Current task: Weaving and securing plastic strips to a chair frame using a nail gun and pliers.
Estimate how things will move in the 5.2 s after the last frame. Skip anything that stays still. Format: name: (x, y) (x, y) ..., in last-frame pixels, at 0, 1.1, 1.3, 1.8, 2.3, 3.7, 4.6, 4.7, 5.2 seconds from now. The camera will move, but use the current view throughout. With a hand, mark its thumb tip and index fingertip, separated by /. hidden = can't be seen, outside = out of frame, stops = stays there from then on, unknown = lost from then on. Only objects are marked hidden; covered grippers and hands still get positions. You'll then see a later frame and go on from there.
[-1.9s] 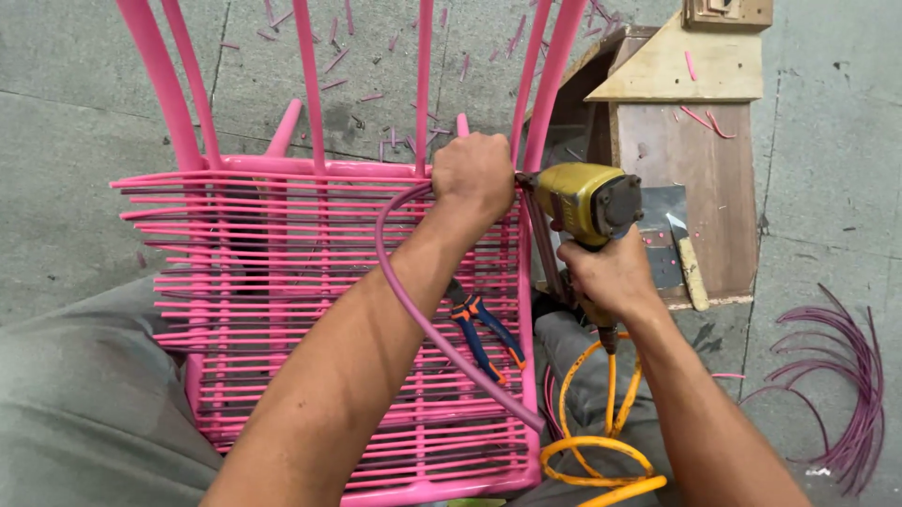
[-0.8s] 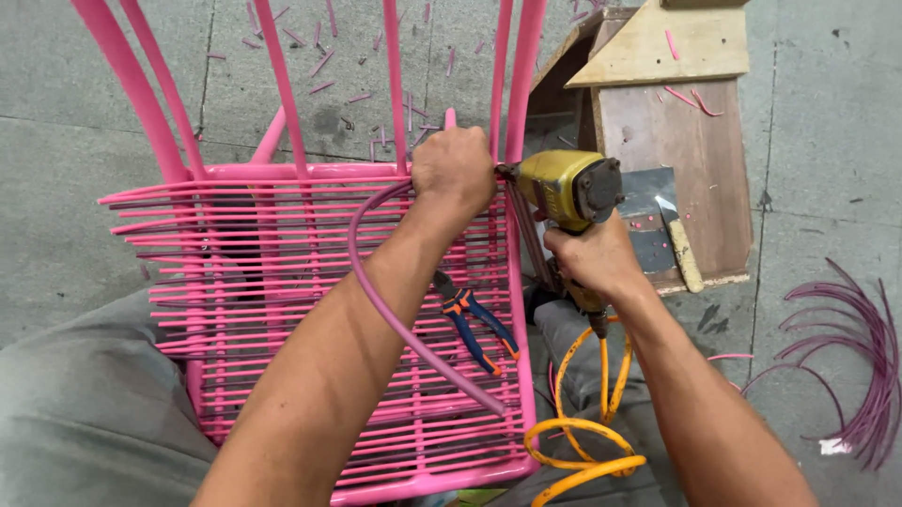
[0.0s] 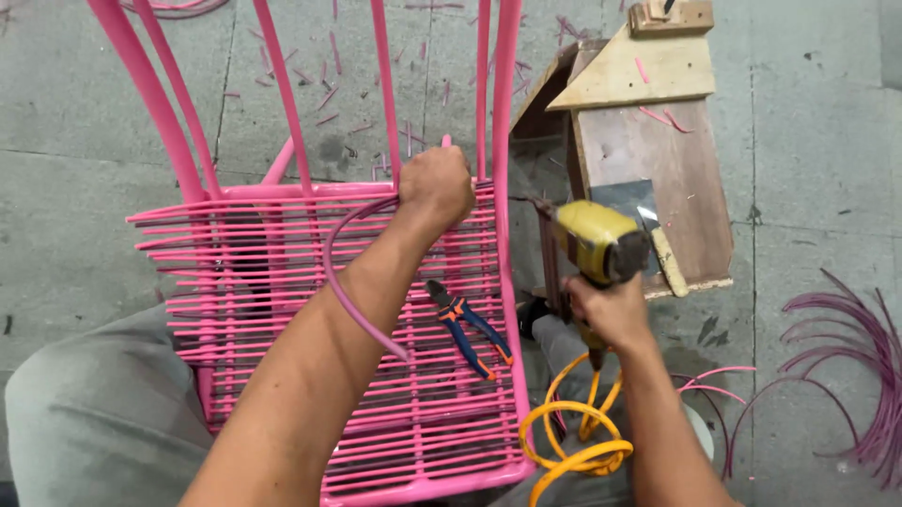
pink woven chair: (352, 275) (370, 275) (367, 277) (368, 269) (380, 265) (376, 274) (387, 267) stops
yellow pneumatic nail gun: (595, 253) (508, 251) (488, 234) (666, 271) (688, 304) (488, 222) (474, 204) stops
purple plastic strip: (330, 253) (303, 212) (309, 213) (283, 219) (262, 209) (322, 207) (347, 200) stops
orange coiled air hose: (575, 430) (541, 445) (522, 449) (576, 468) (586, 469) (520, 449) (510, 446) stops
left hand: (465, 179)/(458, 179) (399, 185)/(401, 181) (400, 178)/(403, 178) (391, 189)/(401, 181) (397, 177)/(399, 174) (404, 178)/(408, 177) (414, 178)/(418, 172) (415, 178)/(417, 172) (415, 168)/(421, 164)
right hand: (565, 282)/(574, 276) (493, 280)/(492, 251) (471, 264)/(470, 235) (617, 282)/(633, 271) (649, 301)/(654, 288) (471, 251)/(471, 215) (462, 237)/(459, 219) (462, 237)/(459, 219) (457, 228)/(455, 197)

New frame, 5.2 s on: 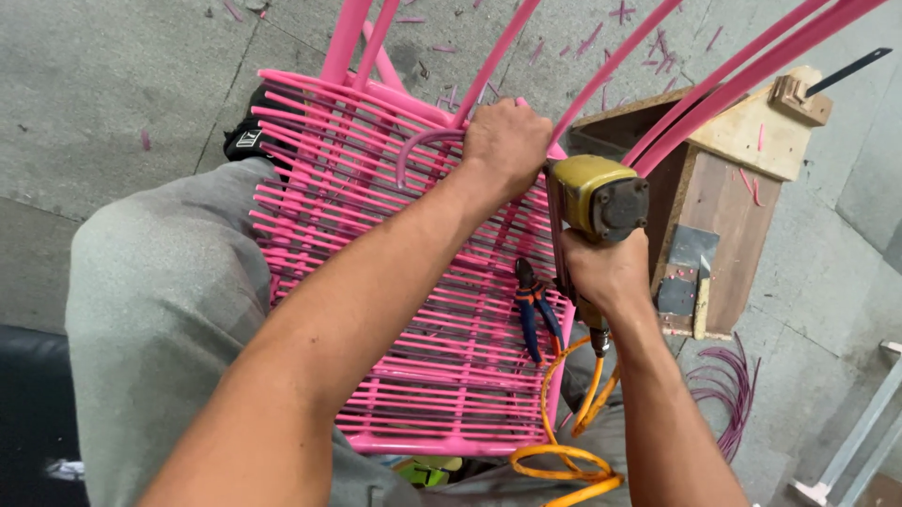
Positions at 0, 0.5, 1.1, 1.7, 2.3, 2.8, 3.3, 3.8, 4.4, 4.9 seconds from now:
pink woven chair: (448, 223) (455, 233) (459, 230) (454, 219) (455, 220) (459, 212) (466, 217) (474, 219) (444, 206) (438, 205)
yellow pneumatic nail gun: (595, 211) (602, 255) (552, 221) (533, 185) (530, 182) (519, 178) (556, 246) (563, 248) (463, 176) (442, 147)
purple plastic strip: (434, 135) (424, 138) (340, 110) (359, 115) (362, 117) (367, 110) (356, 103) (269, 77) (273, 69) (298, 66)
orange coiled air hose: (567, 451) (566, 468) (527, 456) (491, 436) (488, 435) (485, 434) (501, 458) (515, 443) (423, 414) (383, 409)
left hand: (527, 142)/(529, 139) (515, 145)/(514, 149) (439, 113)/(438, 116) (450, 111)/(448, 115) (452, 113)/(448, 114) (454, 107)/(454, 109) (445, 99)/(446, 105) (377, 77)/(371, 67) (359, 81)/(367, 69) (375, 76)/(380, 56)
right hand: (566, 228)/(573, 196) (575, 281)/(580, 250) (518, 248)/(529, 209) (493, 212)/(495, 193) (488, 209)/(487, 185) (477, 192)/(480, 162) (513, 267)/(522, 259) (521, 274)/(530, 269) (409, 202)/(413, 181) (393, 179)/(391, 171)

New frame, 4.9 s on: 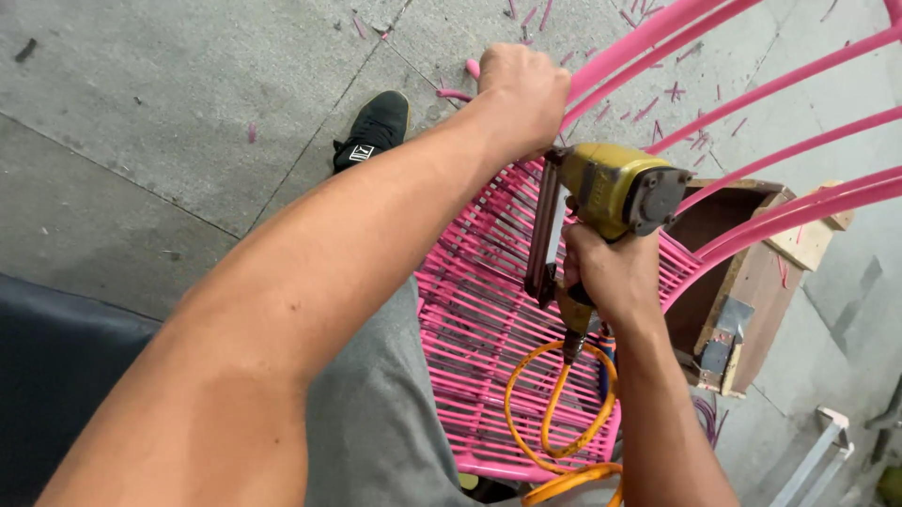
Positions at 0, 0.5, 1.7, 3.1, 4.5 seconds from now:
pink woven chair: (564, 246) (566, 247) (572, 235) (599, 238) (553, 187)
yellow pneumatic nail gun: (609, 204) (610, 205) (591, 216) (468, 330) (468, 330)
blue and orange pliers: (607, 369) (607, 369) (607, 369) (607, 369) (636, 172)
purple plastic strip: (459, 94) (462, 95) (453, 75) (372, 134) (388, 119)
orange coiled air hose: (564, 444) (566, 445) (573, 454) (545, 431) (545, 431)
left hand: (535, 121)/(539, 103) (536, 130)/(538, 103) (540, 85)/(542, 78) (507, 114)/(503, 102) (472, 131)/(475, 109)
right hand: (570, 228)/(572, 221) (571, 228)/(575, 224) (563, 236)/(564, 213) (560, 339)/(558, 326) (634, 201)/(599, 189)

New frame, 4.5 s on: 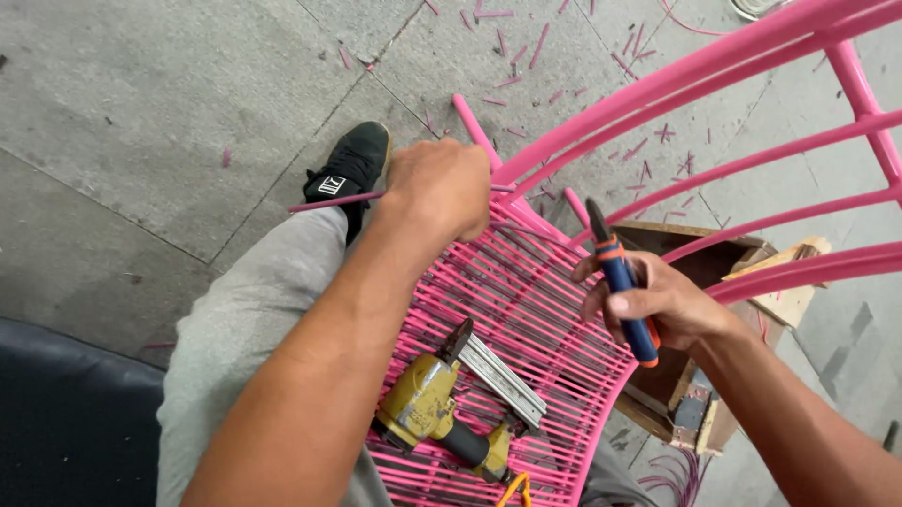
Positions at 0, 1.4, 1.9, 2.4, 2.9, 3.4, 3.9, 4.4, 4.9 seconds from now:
pink woven chair: (536, 282) (538, 289) (543, 291) (546, 292) (542, 294) (546, 306) (547, 311) (539, 308) (520, 304)
yellow pneumatic nail gun: (437, 408) (437, 408) (437, 408) (437, 408) (437, 408) (437, 408) (437, 408) (440, 398) (560, 298)
blue and orange pliers: (620, 277) (561, 221) (561, 227) (570, 224) (562, 221) (580, 378) (565, 394) stops
purple plastic strip: (369, 197) (372, 192) (365, 189) (362, 192) (359, 194) (382, 174) (382, 181) stops
orange coiled air hose: (516, 491) (516, 491) (516, 491) (516, 491) (516, 491) (516, 491) (516, 491) outside (536, 477)
left hand: (456, 217)/(462, 192) (463, 204)/(465, 188) (469, 210)/(464, 190) (451, 202)/(460, 187) (464, 198)/(463, 181) (506, 197)/(480, 168) (502, 190)/(488, 167) (497, 193)/(482, 168) (492, 190)/(479, 170)
right hand: (616, 304)/(582, 278) (554, 246)/(577, 240) (557, 246)/(575, 234) (561, 240)/(568, 257) (562, 235)/(569, 208) (564, 386)/(595, 372) (494, 442)/(513, 413) (442, 446)/(471, 367) (515, 319)/(534, 287)

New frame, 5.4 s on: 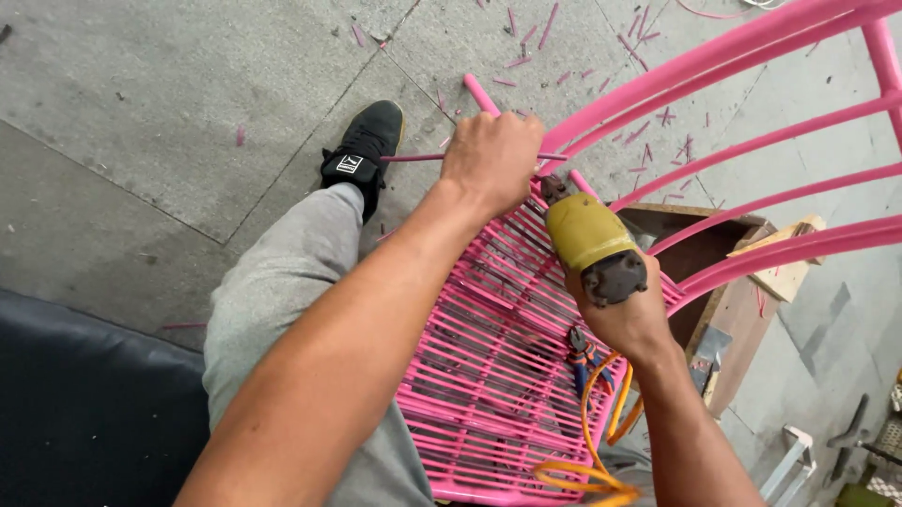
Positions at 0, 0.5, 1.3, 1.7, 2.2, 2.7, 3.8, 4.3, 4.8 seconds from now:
pink woven chair: (550, 275) (550, 277) (542, 279) (540, 277) (540, 273) (539, 273) (533, 269) (529, 271) (585, 280)
yellow pneumatic nail gun: (592, 253) (606, 248) (617, 247) (607, 243) (607, 240) (608, 239) (600, 237) (575, 324) (495, 389)
purple plastic strip: (434, 156) (434, 157) (434, 155) (432, 156) (433, 155) (434, 156) (428, 152) (420, 145) (536, 132)
orange coiled air hose: (599, 444) (533, 446) (750, 357) (757, 331) (779, 321) (775, 326) (761, 351) (779, 351) (588, 464)
left hand: (517, 160)/(522, 145) (521, 158)/(521, 148) (512, 156)/(520, 146) (509, 157)/(517, 145) (514, 161)/(519, 145) (516, 162)/(520, 146) (508, 150)/(517, 142) (510, 154)/(506, 149) (555, 166)/(535, 141)
right hand: (570, 270)/(569, 250) (557, 264)/(559, 246) (621, 270)/(596, 210) (609, 246)/(590, 216) (614, 245)/(584, 206) (614, 243)/(589, 207) (615, 238)/(598, 211) (594, 322)/(554, 269) (509, 407)/(513, 356)

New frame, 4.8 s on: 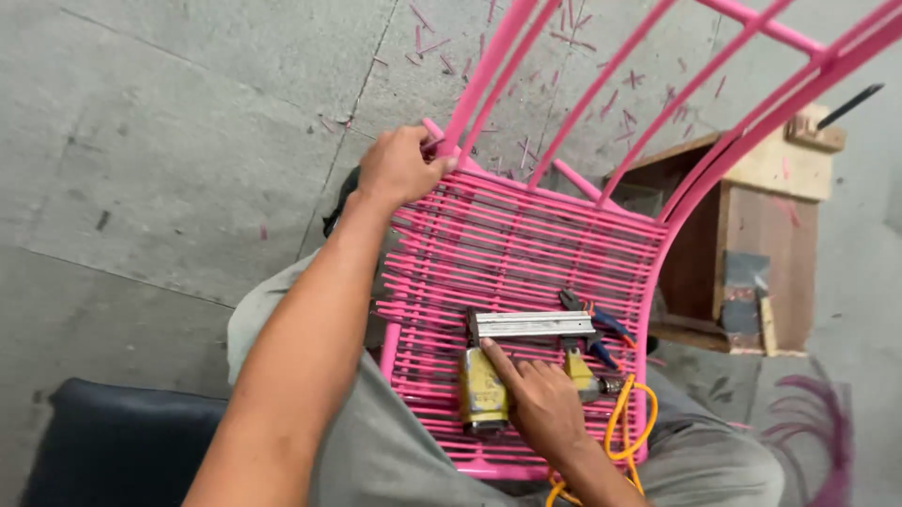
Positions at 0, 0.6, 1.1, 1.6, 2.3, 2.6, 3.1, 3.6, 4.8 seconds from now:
pink woven chair: (536, 246) (540, 249) (560, 236) (577, 246) (568, 252) (555, 245) (553, 237) (557, 240) (566, 230)
yellow pneumatic nail gun: (500, 377) (493, 365) (522, 359) stops
purple plastic strip: (427, 144) (416, 132) (368, 153) (423, 186) (398, 158) (397, 140) (394, 141) (355, 164) (337, 315)
orange coiled air hose: (623, 430) (597, 439) (607, 448) stops
left hand: (454, 162)/(435, 151) (435, 150)/(417, 147) (449, 131)/(470, 108) (517, 157)/(513, 154) (473, 147)/(487, 136) (472, 155)/(482, 147) (467, 149)/(479, 138) (438, 150)/(449, 127) (449, 316)/(450, 291)
right hand: (514, 390)/(490, 338) (493, 409)/(500, 350) (610, 391)/(632, 357) (658, 390)/(656, 374) (634, 382)/(624, 365) (623, 377)/(614, 361) (614, 368)/(607, 353) (609, 358)/(602, 346) (647, 375)/(642, 352)

